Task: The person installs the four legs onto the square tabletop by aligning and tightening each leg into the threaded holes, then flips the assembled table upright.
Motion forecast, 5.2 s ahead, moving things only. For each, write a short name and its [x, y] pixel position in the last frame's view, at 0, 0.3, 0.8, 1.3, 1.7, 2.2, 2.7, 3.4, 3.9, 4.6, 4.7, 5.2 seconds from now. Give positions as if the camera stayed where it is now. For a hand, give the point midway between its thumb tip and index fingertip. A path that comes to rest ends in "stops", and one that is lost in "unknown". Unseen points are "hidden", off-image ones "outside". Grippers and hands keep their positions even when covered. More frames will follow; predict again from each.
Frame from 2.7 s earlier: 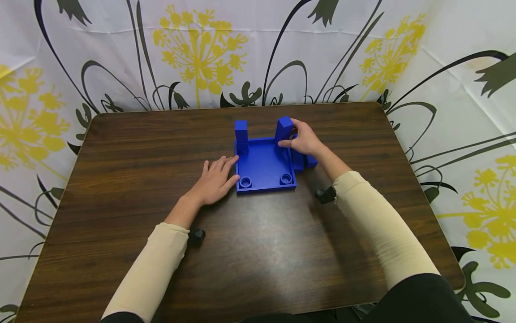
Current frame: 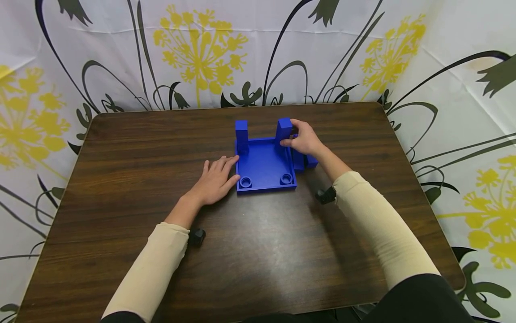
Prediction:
blue square table leg: [311, 160] [311, 160] [311, 160] [311, 160] [311, 160] [311, 160] [311, 160] [311, 160] [311, 160] [311, 160] [311, 160] [312, 147]
right hand: [272, 136] [273, 136] [272, 137] [272, 137] [271, 134] [271, 136] [272, 137] [272, 136] [273, 136] [292, 137] [295, 140] [303, 146]

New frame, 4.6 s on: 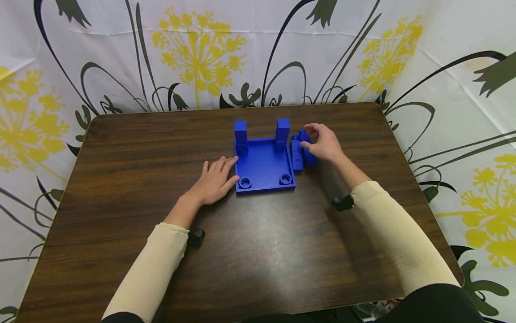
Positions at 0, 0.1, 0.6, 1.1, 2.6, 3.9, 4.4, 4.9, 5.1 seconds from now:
blue square table leg: [308, 151] [308, 151] [310, 147] [311, 145] [258, 164] [247, 171] stops
right hand: [291, 137] [294, 140] [301, 147] [304, 151] [244, 158] [230, 170] stops

